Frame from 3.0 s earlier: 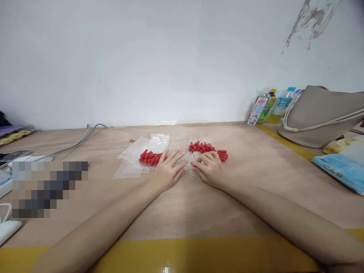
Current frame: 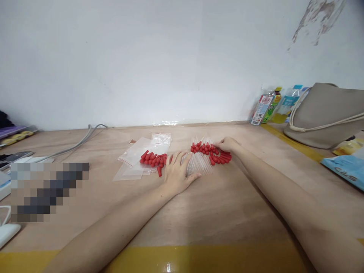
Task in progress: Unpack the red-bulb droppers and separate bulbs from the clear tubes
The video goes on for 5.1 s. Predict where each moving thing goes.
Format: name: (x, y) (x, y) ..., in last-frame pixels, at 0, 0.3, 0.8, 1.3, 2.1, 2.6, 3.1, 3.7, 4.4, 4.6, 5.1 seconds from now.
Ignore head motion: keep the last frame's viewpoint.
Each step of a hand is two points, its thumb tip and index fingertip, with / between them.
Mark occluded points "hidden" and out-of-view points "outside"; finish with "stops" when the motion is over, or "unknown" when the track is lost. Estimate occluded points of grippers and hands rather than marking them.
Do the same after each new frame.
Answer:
red rubber bulb: hidden hidden hidden hidden (191, 175) (196, 178) (220, 147) (221, 139) (227, 145) (224, 146) hidden
clear dropper tube: hidden hidden hidden hidden (186, 175) (188, 178) (172, 159) (176, 164) hidden hidden hidden
left hand: (200, 175)/(193, 154) (196, 177)/(186, 153) (191, 175)/(184, 154) (191, 174)/(184, 154) (182, 178)/(188, 174) (178, 180)/(184, 178) (166, 167)/(172, 161) (181, 174)/(181, 163) (177, 175)/(178, 164) (176, 176)/(177, 162) (167, 164)/(171, 157)

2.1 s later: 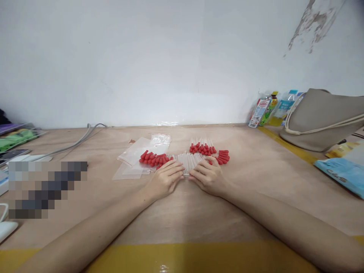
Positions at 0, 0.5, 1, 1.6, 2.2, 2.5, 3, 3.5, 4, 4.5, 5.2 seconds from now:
red rubber bulb: (191, 175) (195, 178) (219, 148) (220, 140) (226, 147) (223, 148) hidden hidden hidden hidden hidden
clear dropper tube: (185, 175) (188, 178) (172, 159) (175, 164) hidden hidden hidden hidden hidden hidden hidden
red rubber bulb: hidden hidden hidden hidden hidden hidden hidden (205, 145) (195, 174) (192, 178) (201, 174)
left hand: (182, 177)/(187, 174) (178, 179)/(184, 177) (166, 167)/(172, 161) (180, 174)/(181, 163) (177, 175)/(178, 164) (175, 176)/(177, 162) (167, 164)/(171, 157) (169, 165)/(172, 152) (184, 175)/(188, 173) (183, 179)/(189, 178) (178, 178)/(184, 177)
right hand: (191, 177)/(192, 175) (200, 176)/(197, 176) (217, 150)/(217, 149) (223, 141)/(225, 140) (222, 147)/(223, 148) (220, 146)/(221, 148) (203, 145)/(210, 151) (206, 147)/(210, 149) (192, 179)/(191, 169) (194, 179)/(192, 176) (204, 174)/(199, 172)

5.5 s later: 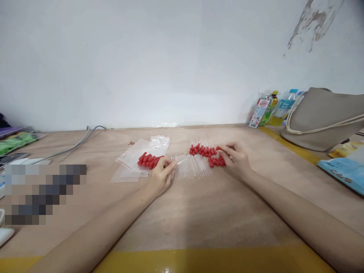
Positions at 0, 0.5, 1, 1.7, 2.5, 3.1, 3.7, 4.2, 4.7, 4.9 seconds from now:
red rubber bulb: (219, 149) (232, 138) (225, 146) hidden hidden hidden hidden hidden hidden hidden
clear dropper tube: (180, 161) (172, 163) hidden hidden hidden hidden hidden hidden hidden hidden
red rubber bulb: hidden hidden hidden hidden hidden (197, 172) (193, 177) (222, 148) (228, 145) (227, 147)
clear dropper tube: hidden hidden hidden hidden hidden (186, 172) (186, 177) (171, 159) (174, 164) hidden
left hand: (173, 169)/(180, 160) (170, 164)/(174, 163) (173, 168)/(178, 164) (174, 168)/(177, 163) (174, 168)/(177, 165) (180, 174)/(185, 169) (180, 177)/(184, 176) (166, 165)/(171, 159) (175, 166)/(177, 163) (180, 173)/(179, 161)
right hand: (221, 152)/(217, 146) (234, 140)/(235, 139) (225, 145)/(227, 146) (210, 146)/(208, 146) (198, 141)/(198, 140) (203, 175)/(197, 166) (196, 178)/(192, 175) (221, 150)/(222, 145) (230, 146)/(229, 144) (226, 148)/(227, 147)

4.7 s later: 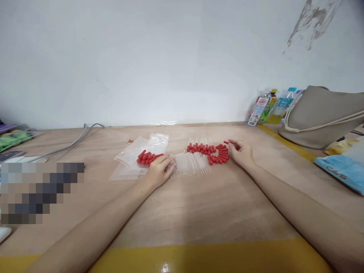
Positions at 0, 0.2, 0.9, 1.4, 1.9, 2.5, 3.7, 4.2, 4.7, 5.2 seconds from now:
red rubber bulb: hidden hidden hidden hidden (202, 155) (193, 175) (214, 155) (228, 144) (228, 146) hidden
clear dropper tube: hidden hidden hidden hidden (193, 151) (186, 174) (179, 164) (170, 157) hidden hidden
left hand: (174, 164)/(176, 161) (179, 171)/(178, 159) (177, 168)/(179, 161) (174, 165)/(176, 161) (176, 167)/(179, 154) (183, 173)/(187, 171) (173, 166)/(176, 164) (167, 161)/(173, 157) (178, 172)/(180, 161) (170, 165)/(175, 160)
right hand: (229, 144)/(228, 142) (225, 146)/(226, 145) (226, 143)/(226, 145) (207, 145)/(211, 150) (202, 157)/(206, 160) (190, 176)/(189, 169) (216, 156)/(213, 152) (231, 147)/(231, 143) (227, 147)/(227, 148) (214, 147)/(214, 148)

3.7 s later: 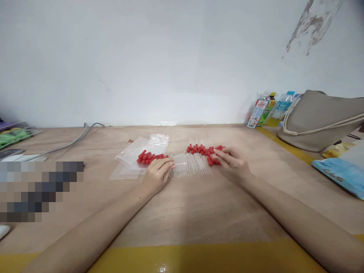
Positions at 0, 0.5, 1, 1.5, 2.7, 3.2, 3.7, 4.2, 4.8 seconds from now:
red rubber bulb: (214, 155) (228, 146) (227, 148) hidden hidden hidden hidden hidden hidden
clear dropper tube: (179, 164) (170, 157) hidden hidden hidden hidden hidden hidden hidden
red rubber bulb: hidden hidden hidden hidden (193, 169) (189, 172) (190, 177) (192, 177) (212, 153)
clear dropper tube: hidden hidden hidden hidden (182, 167) (185, 172) (185, 177) (187, 177) (179, 165)
left hand: (173, 167)/(176, 165) (167, 161)/(173, 157) (178, 172)/(180, 162) (171, 165)/(175, 160) (179, 171)/(184, 162) (183, 174)/(186, 172) (182, 178)/(186, 177) (181, 179)/(186, 178) (172, 170)/(176, 167)
right hand: (216, 157)/(213, 153) (230, 148)/(231, 144) (227, 149)/(226, 149) (214, 148)/(214, 149) (201, 171)/(195, 168) (188, 175)/(186, 170) (190, 177)/(187, 173) (195, 178)/(190, 176) (213, 158)/(211, 154)

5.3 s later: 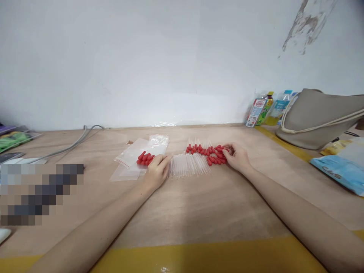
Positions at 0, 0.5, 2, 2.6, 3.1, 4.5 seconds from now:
red rubber bulb: hidden hidden (202, 148) (193, 173) (191, 176) (224, 143)
clear dropper tube: hidden hidden (195, 141) (183, 173) (185, 176) (177, 158)
left hand: (167, 162)/(175, 155) (176, 171)/(178, 159) (173, 166)/(176, 156) (181, 174)/(184, 171) (182, 178)/(186, 177) (169, 167)/(177, 159)
right hand: (224, 150)/(224, 148) (222, 149)/(220, 151) (205, 151)/(205, 151) (191, 178)/(190, 167) (191, 178)/(189, 175) (225, 146)/(222, 142)

